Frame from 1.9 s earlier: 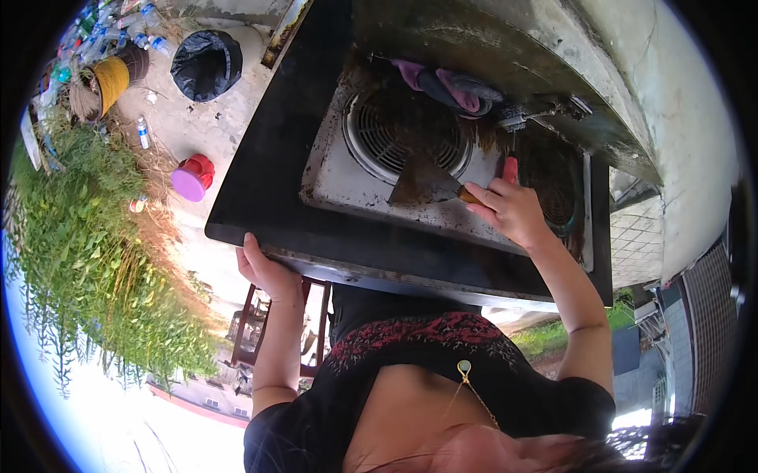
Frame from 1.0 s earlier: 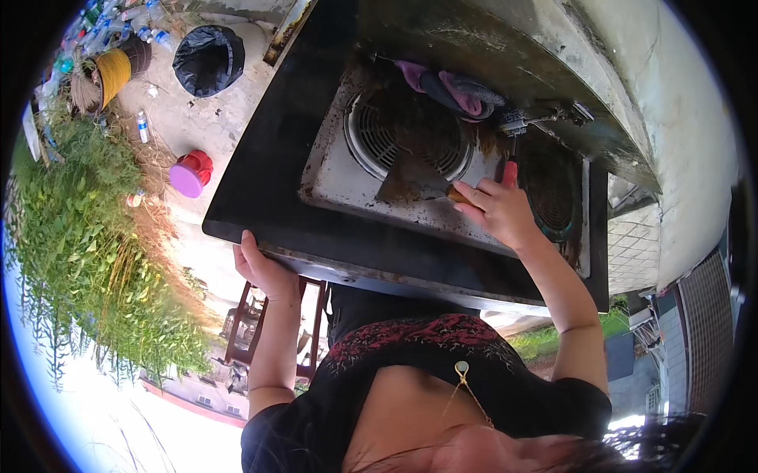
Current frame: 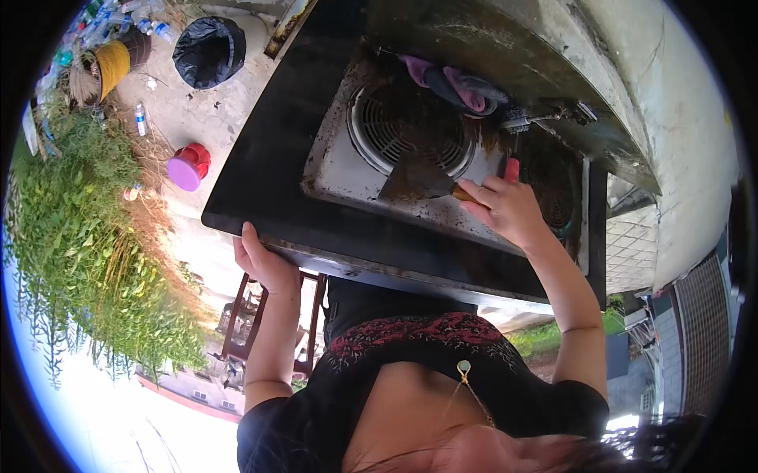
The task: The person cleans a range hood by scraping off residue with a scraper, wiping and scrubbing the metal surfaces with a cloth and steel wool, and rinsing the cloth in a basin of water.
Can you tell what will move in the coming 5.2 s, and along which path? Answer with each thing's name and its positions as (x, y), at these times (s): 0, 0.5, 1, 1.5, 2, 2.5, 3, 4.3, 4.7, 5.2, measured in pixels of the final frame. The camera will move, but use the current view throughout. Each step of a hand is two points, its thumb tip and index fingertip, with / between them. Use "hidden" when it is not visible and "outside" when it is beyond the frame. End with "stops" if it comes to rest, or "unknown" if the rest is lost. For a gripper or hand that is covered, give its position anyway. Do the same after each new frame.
metal scraper with wooden handle: (431, 182) (427, 181) (458, 155) (452, 155) (443, 154) (450, 146) (442, 161) (396, 150) (396, 155) (382, 136)
right hand: (467, 208)/(466, 183) (465, 209)/(464, 183) (489, 181)/(484, 179) (486, 178)/(480, 181) (472, 175)/(469, 177) (483, 173)/(474, 172) (468, 186)/(466, 173) (416, 187)/(425, 165) (412, 189)/(420, 167) (397, 169)/(411, 156)

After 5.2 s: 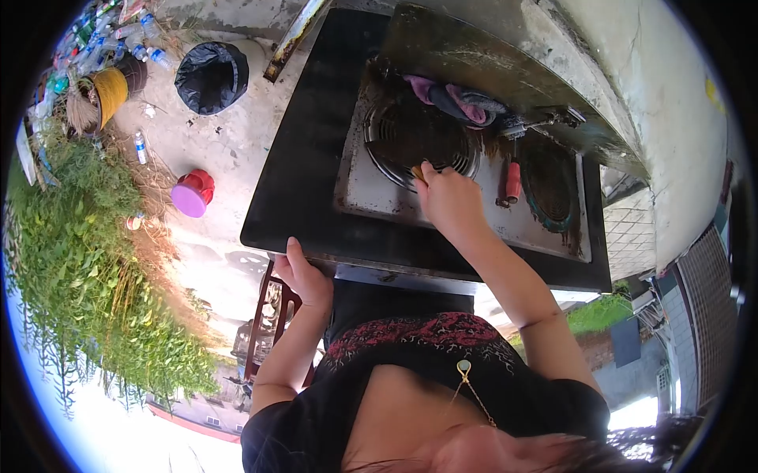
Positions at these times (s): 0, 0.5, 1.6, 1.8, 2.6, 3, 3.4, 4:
metal scraper with wooden handle: (403, 154) (393, 152) (397, 152) (401, 164) (426, 167) (421, 163) (433, 173) (428, 166)
right hand: (418, 183)/(428, 170) (408, 182)/(421, 174) (407, 180)/(422, 176) (417, 191)/(430, 179) (439, 197)/(446, 177) (433, 188)/(441, 170) (446, 204)/(455, 184) (442, 195)/(448, 175)

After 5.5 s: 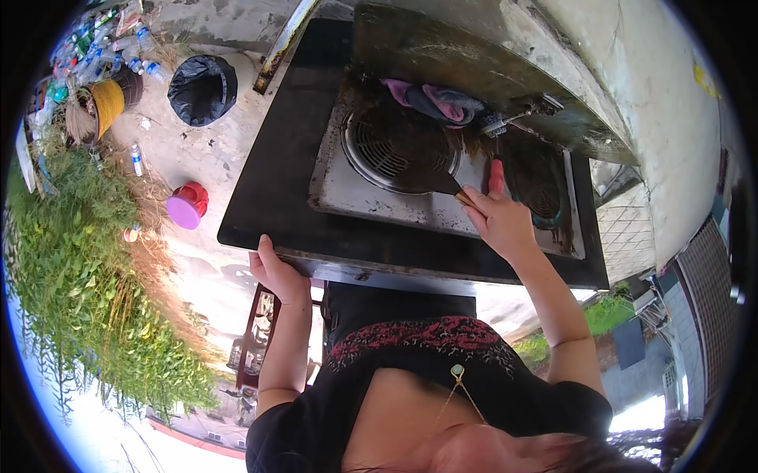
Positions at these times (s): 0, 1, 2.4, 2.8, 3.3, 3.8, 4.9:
metal scraper with wooden handle: (442, 183) (544, 203) (543, 207) (541, 192) (540, 191) (544, 202) (542, 181)
right hand: (469, 208)/(471, 186) (545, 228)/(549, 218) (545, 230)/(547, 225) (551, 208)/(552, 205) (547, 211)/(547, 206) (552, 220)/(553, 217) (546, 180)/(549, 170)

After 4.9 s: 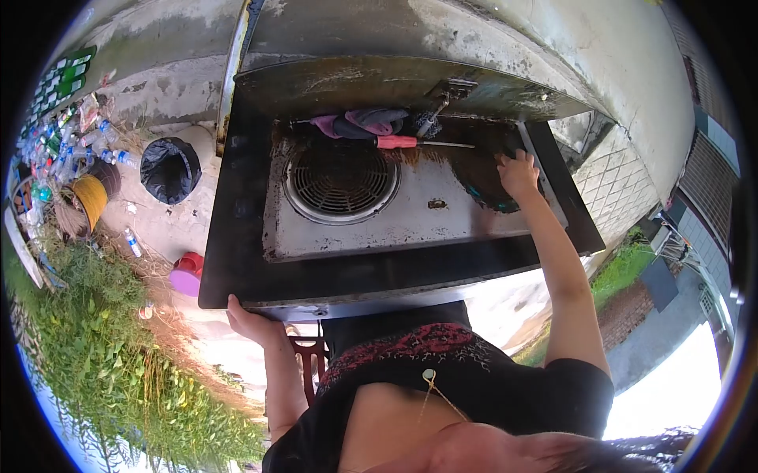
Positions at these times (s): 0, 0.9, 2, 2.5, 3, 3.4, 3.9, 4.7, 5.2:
metal scraper with wooden handle: (495, 163) (482, 151) stops
purple and gray cloth: (360, 123) (345, 126) (344, 158) (335, 141) (340, 134) (343, 148) (338, 145) (333, 144) (344, 135)
right hand: (498, 160)/(500, 150) (363, 139)/(370, 123) (361, 217)/(372, 211) (291, 182)/(302, 180) (283, 145)/(289, 140) (314, 206)/(318, 201) (331, 211)/(318, 199) (307, 190)/(295, 187) (298, 155)/(292, 151)

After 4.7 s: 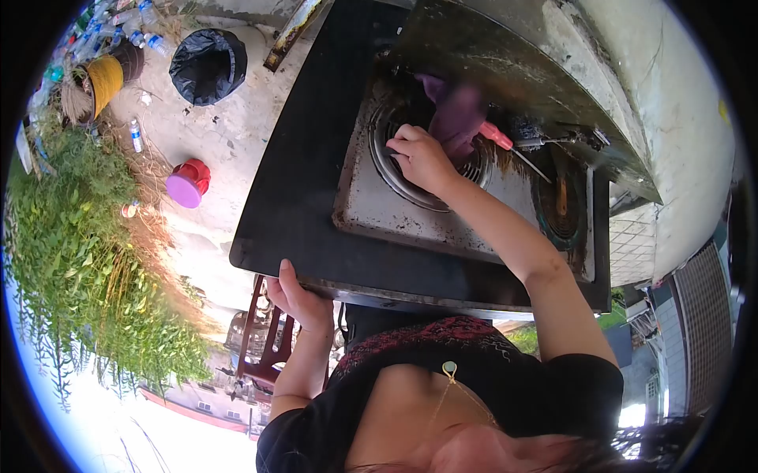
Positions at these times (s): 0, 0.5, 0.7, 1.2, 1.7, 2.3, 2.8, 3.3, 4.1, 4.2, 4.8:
purple and gray cloth: (452, 119) (456, 112) (461, 123) (451, 113) (449, 114) (436, 111) (434, 117) (398, 128) (408, 111) (404, 115) (379, 204)
left hand: (280, 263)/(280, 245) (279, 261)/(280, 246) (279, 260)/(280, 246) (282, 259)/(281, 241) (282, 259)/(283, 244) (283, 262)/(282, 246) (282, 260)/(280, 242) (277, 261)/(282, 248) (282, 259)/(283, 244) (285, 257)/(287, 244) (269, 279)/(260, 263)
right hand: (398, 153)/(387, 145) (394, 107)/(389, 100) (425, 185)/(415, 178) (385, 142)/(381, 136) (384, 134)/(383, 126) (365, 126)/(365, 121) (354, 142)/(352, 133) (353, 212)/(344, 205) (367, 160)/(362, 153) (366, 178)/(359, 172) (407, 308)/(409, 273)

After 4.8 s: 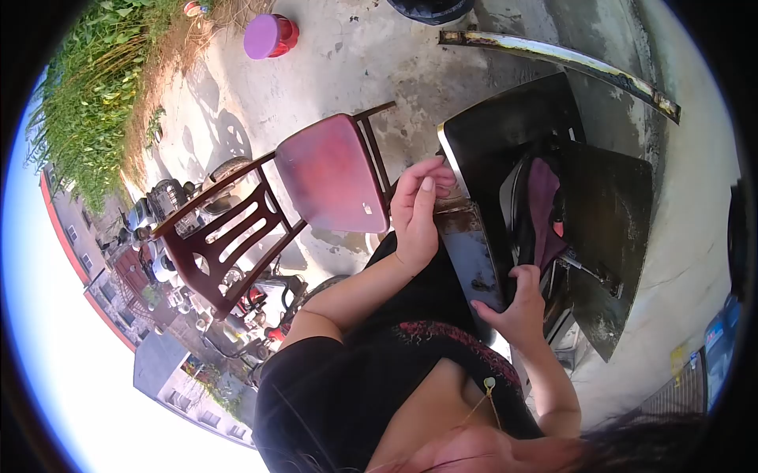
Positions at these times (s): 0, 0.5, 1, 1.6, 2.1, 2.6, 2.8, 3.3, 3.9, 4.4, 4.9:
purple and gray cloth: (541, 216) (532, 220) (539, 227) (558, 235) (581, 260) (556, 235) (552, 228) (547, 218) (556, 207) (555, 217) (559, 205)
wooden chair with pink seat: (284, 210) (287, 198) (284, 196) (261, 200) (422, 295) hidden hidden hidden hidden hidden hidden
left hand: (430, 178)/(436, 159) (371, 167)/(369, 164) (385, 175)/(382, 174) (412, 172)/(412, 173) (542, 146)/(552, 123) (546, 221)/(549, 214) (511, 223)/(519, 234) (520, 201)/(518, 223) (526, 234)/(528, 243) (520, 231)/(523, 234) (528, 233)/(529, 236)
right hand: (478, 301)/(512, 276) (490, 314)/(512, 309) (494, 317)/(511, 319) (572, 297)/(567, 300) (564, 302)/(566, 294) (503, 348)/(520, 346) (499, 353)/(513, 349) (495, 353)/(505, 342) (493, 360)/(500, 342) stops

